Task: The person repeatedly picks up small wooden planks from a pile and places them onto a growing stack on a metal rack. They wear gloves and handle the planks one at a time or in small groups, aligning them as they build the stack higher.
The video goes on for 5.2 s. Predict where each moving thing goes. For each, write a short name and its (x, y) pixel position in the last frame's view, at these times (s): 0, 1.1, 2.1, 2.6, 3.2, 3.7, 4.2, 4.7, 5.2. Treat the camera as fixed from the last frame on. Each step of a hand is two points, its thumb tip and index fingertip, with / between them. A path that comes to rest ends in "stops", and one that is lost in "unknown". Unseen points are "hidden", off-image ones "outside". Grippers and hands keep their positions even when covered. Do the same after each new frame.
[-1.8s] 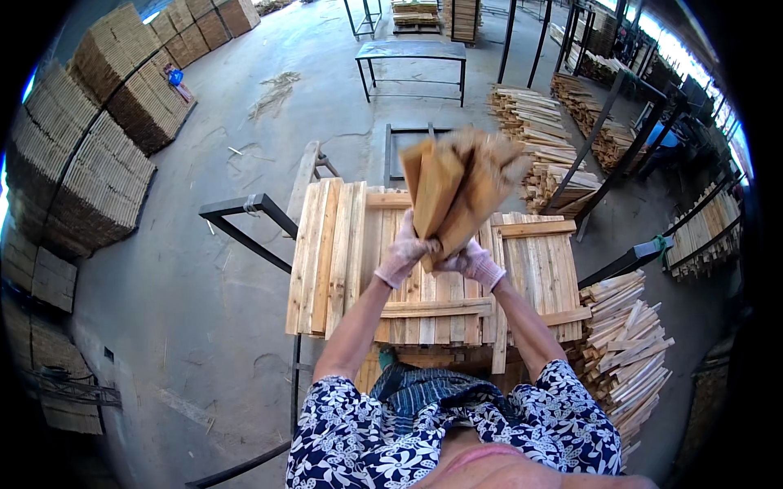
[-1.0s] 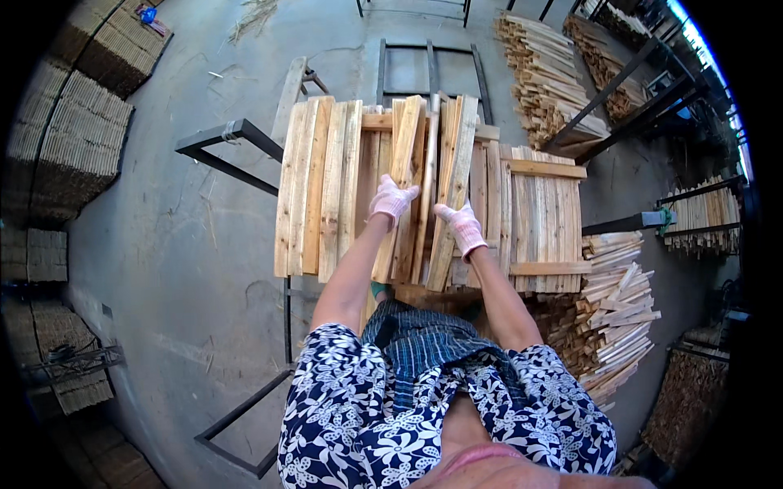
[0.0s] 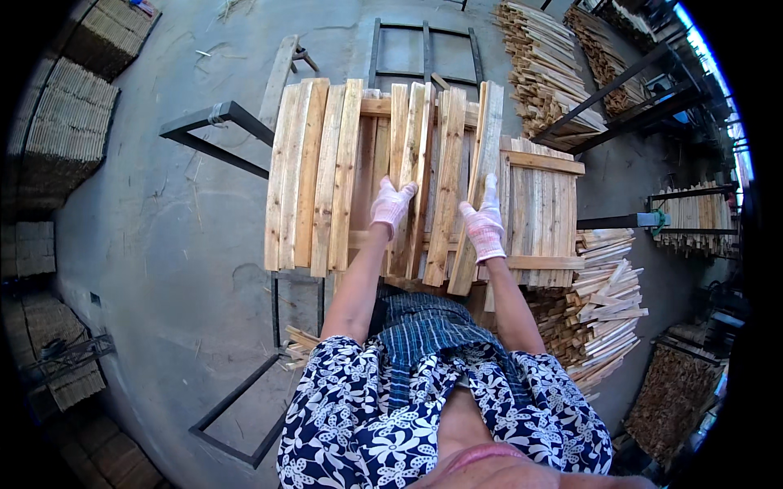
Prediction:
bundle of wooden planks: (444, 183) (430, 178) (431, 182) (378, 182) (363, 181) stops
single wooden plank: (503, 214) (503, 214) (503, 214) (503, 214) (485, 227) (472, 192) (409, 185) (417, 190) (373, 185)
left hand: (415, 182)/(383, 175) (387, 188)/(370, 177) (277, 175)/(265, 173) (276, 180)/(264, 175) (259, 181)/(247, 178) (258, 182)/(251, 183) (274, 178)/(257, 178) (274, 179)/(263, 177) (446, 242)/(447, 226)
right hand: (463, 201)/(493, 176) (424, 187)/(432, 171) (452, 177)/(473, 164) (386, 173)/(411, 153) (487, 211)/(497, 211) (481, 166)/(482, 164) (410, 154)/(422, 155) (410, 166)/(415, 160) (522, 256)/(530, 246)

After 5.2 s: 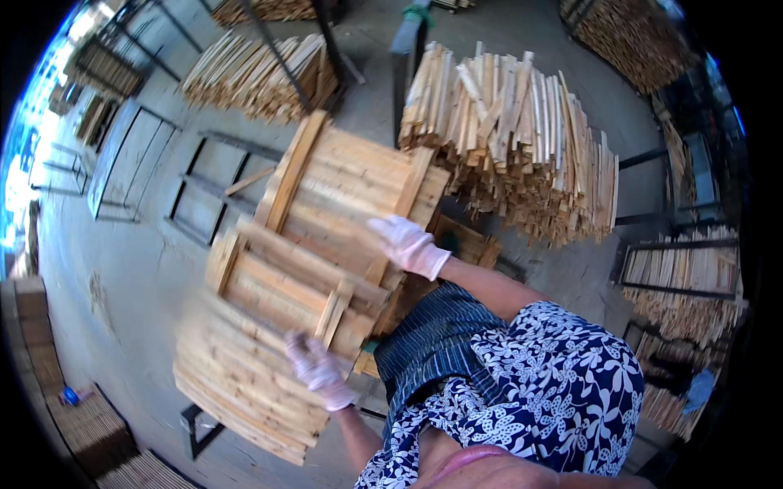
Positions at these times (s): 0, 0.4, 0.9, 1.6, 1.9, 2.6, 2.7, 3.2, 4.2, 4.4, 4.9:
bundle of wooden planks: (524, 128) (524, 128) (529, 120) (526, 119) (511, 162) (437, 145) (392, 163) (345, 199) (289, 255) (284, 257) (287, 250)
left hand: (313, 343)/(299, 333) (518, 188)/(509, 178) (531, 152)/(499, 152) (527, 134)/(510, 143) (509, 165)/(490, 178) (473, 194)/(430, 174) (446, 192)/(398, 186) (358, 228)/(341, 237) (286, 316)/(261, 324) (282, 335)/(260, 342) (280, 346)/(260, 350)
right hand: (380, 242)/(375, 223) (541, 155)/(552, 158) (530, 145)/(552, 156) (536, 136)/(540, 147) (537, 165)/(521, 165) (472, 154)/(465, 140) (427, 157)/(419, 145) (367, 188)/(369, 162) (285, 280)/(278, 238) (276, 285)/(268, 245) (273, 282)/(264, 242)

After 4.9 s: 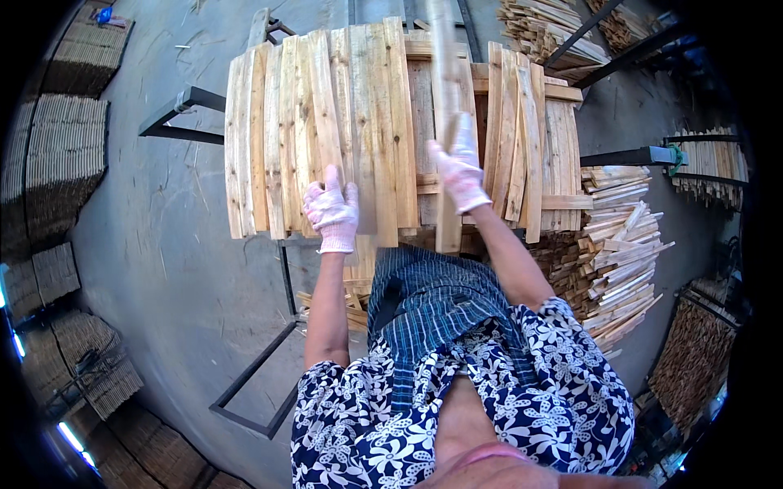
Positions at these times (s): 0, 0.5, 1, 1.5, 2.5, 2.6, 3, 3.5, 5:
bundle of wooden planks: (450, 134) (503, 143) (506, 133) (507, 134) (498, 128) (473, 121) (431, 113) (506, 134) (435, 140)
left hand: (350, 187)/(329, 169) (343, 187)/(319, 169) (506, 186)/(502, 165) (504, 151)/(472, 121) (421, 145)/(405, 118) (425, 145)/(408, 118) (409, 143)/(401, 124) (502, 190)/(504, 177) (301, 156)/(268, 145)
right hand: (433, 144)/(467, 113) (489, 154)/(518, 132) (512, 167)/(532, 149) (518, 157)/(540, 135) (492, 150)/(518, 119) (463, 140)/(489, 109) (423, 143)/(440, 112) (501, 150)/(522, 130) (485, 198)/(486, 179)

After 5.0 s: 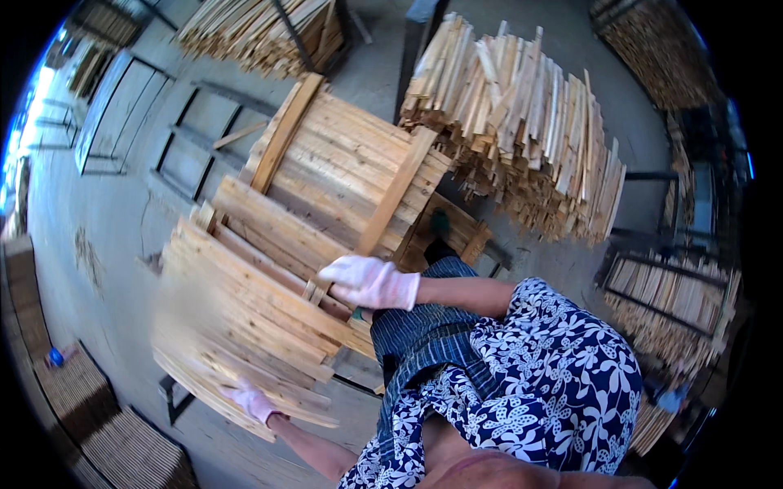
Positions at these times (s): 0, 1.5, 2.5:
left hand: (237, 377)/(219, 387) (304, 311)/(283, 319) (275, 355)/(276, 366)
right hand: (336, 291)/(323, 274) (589, 153)/(598, 154) (524, 99)/(541, 104)

